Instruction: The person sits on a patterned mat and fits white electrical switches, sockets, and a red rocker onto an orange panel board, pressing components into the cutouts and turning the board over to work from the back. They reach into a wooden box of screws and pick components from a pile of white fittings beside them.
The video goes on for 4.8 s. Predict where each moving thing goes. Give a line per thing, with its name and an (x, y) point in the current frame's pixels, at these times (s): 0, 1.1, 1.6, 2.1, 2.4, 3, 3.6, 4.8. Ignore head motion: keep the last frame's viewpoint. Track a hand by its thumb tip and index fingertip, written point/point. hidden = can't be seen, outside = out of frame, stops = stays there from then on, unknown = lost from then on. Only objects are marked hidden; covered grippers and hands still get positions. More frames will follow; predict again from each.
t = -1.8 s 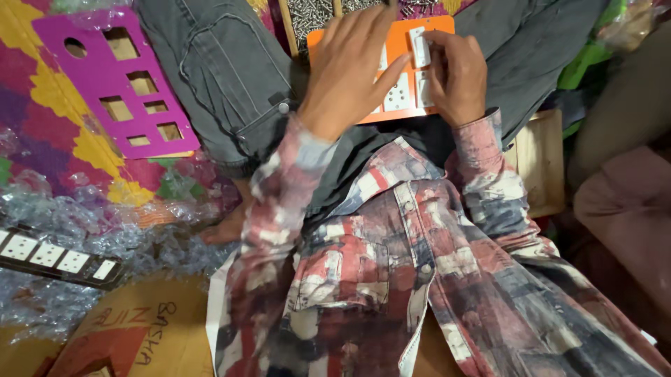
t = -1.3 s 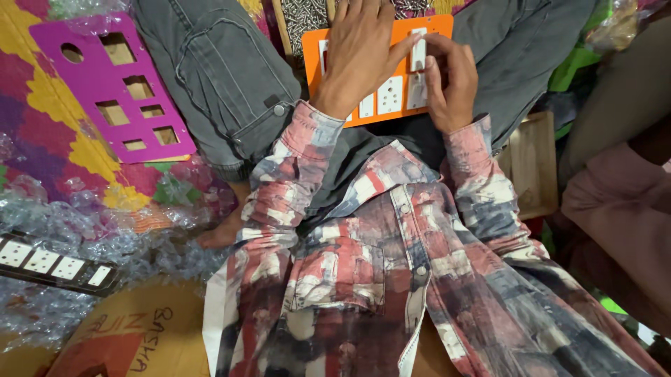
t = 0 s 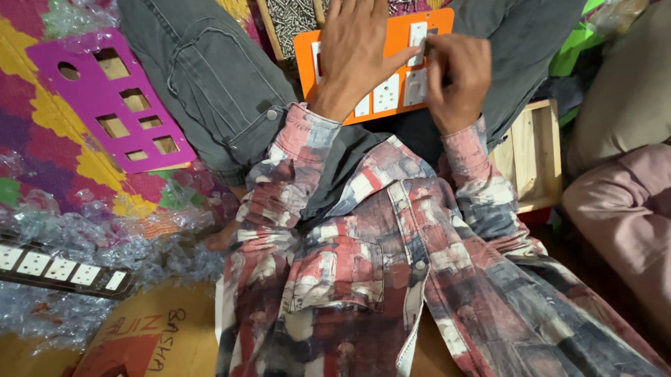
orange panel board: (375, 67) (394, 64) (390, 65) (386, 64) (376, 68) stops
left hand: (415, 45)/outside (425, 27)/(406, 21) (433, 45)/(407, 16) (429, 35)/outside (416, 45)/(382, 10) (414, 46)/(382, 9) (415, 43)/(385, 6) (415, 44)/(387, 3)

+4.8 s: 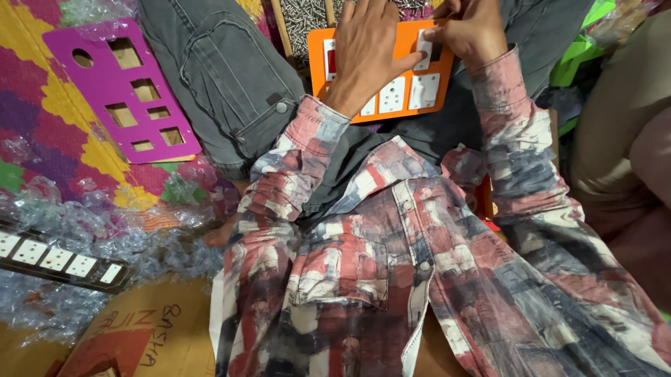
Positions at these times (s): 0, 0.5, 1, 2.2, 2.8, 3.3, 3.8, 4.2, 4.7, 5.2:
orange panel board: (381, 70) (383, 70) (383, 68) (326, 43) (318, 42) hidden hidden hidden (327, 24) (324, 20)
white rectangular switch: (424, 49) (426, 47) (426, 46) hidden hidden hidden hidden hidden hidden outside
right hand: (422, 30)/(452, 8) (433, 34)/(445, 14) (435, 29)/(447, 8) outside (376, 37)/(372, 21) (379, 27)/(389, 17) (377, 32)/(387, 19) outside outside outside

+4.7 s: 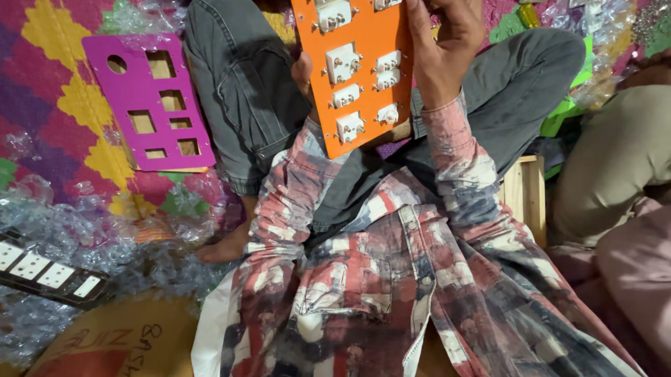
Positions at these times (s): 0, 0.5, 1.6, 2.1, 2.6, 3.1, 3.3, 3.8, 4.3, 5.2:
orange panel board: (352, 61) (354, 58) (354, 59) (352, 59) (350, 57) (349, 57) (349, 56) (351, 56) (432, 76) (431, 111)
white rectangular switch: hidden outside outside outside outside outside outside outside (414, 41) hidden
right hand: outside/(421, 2) outside (412, 1)/outside (404, 22)/outside (399, 26)/(421, 14) (398, 25)/(415, 14) (399, 27)/(413, 8) (404, 25)/(420, 15) (462, 58)/(467, 30) (346, 59)/(339, 41)

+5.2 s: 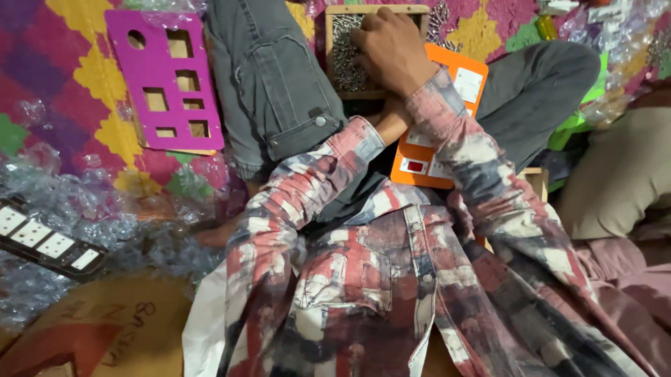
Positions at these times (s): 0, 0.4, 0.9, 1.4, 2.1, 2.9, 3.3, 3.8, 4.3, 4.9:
white rectangular switch: hidden hidden hidden (446, 75) (444, 81) (451, 88) stops
left hand: (449, 80)/(442, 64) (452, 80)/(443, 63) (455, 78)/(443, 58) (455, 70)/(453, 46) (450, 79)/(449, 56) (457, 88)/(458, 58) (456, 88)/(454, 54) (455, 88)/(453, 59) (457, 89)/(449, 52) (455, 87)/(452, 60)
right hand: (361, 56)/(356, 38) (360, 51)/(358, 42) (376, 24)/(375, 17) (488, 86)/(487, 80) (466, 91)/(471, 89) (472, 101)/(494, 61) (466, 101)/(489, 62) (461, 104)/(488, 62) (471, 101)/(490, 62) (467, 100)/(489, 61)

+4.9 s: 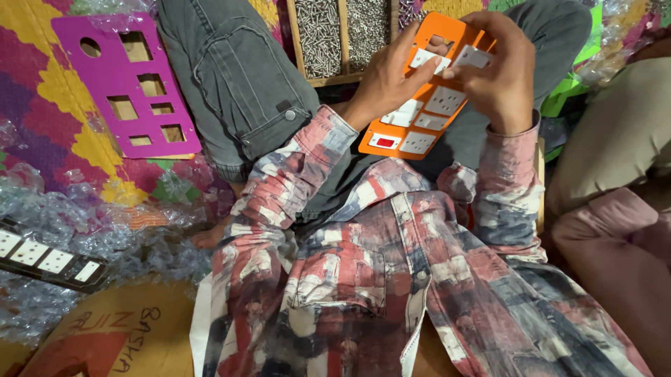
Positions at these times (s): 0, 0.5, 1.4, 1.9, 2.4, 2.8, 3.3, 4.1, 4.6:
left hand: (438, 60)/(433, 31) (433, 61)/(426, 30) stops
right hand: (452, 73)/(471, 28) (447, 71)/(467, 26) (442, 67)/(464, 24) (440, 70)/(461, 27) (440, 71)/(458, 31) (437, 70)/(460, 30) (435, 70)/(459, 32) (434, 68)/(455, 26) (437, 67)/(452, 17)

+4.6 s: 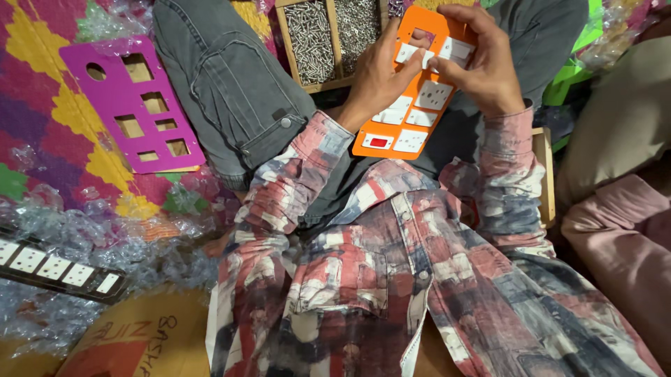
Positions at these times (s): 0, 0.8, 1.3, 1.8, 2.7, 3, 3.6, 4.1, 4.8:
orange panel board: (415, 84) (417, 85) (417, 84) (415, 77) (346, 52) (279, 41) (318, 39) (333, 36) (340, 35)
white rectangular switch: (415, 57) (415, 59) (411, 56) (405, 44) hidden hidden hidden hidden hidden
left hand: (424, 52)/(415, 29) (418, 66)/(408, 16) (427, 69)/(409, 11) (399, 135)/(407, 42) (315, 49)/(329, 4) (244, 41)/outside (255, 38)/(306, 5) (280, 41)/(348, 4) (298, 35)/(337, 16)
right hand: (433, 64)/(444, 13) (433, 63)/(451, 26) (464, 54)/(466, 31) (460, 45)/(451, 37) (459, 7)/(444, 10) (370, 55)/(372, 38) (378, 57)/(375, 32) outside outside

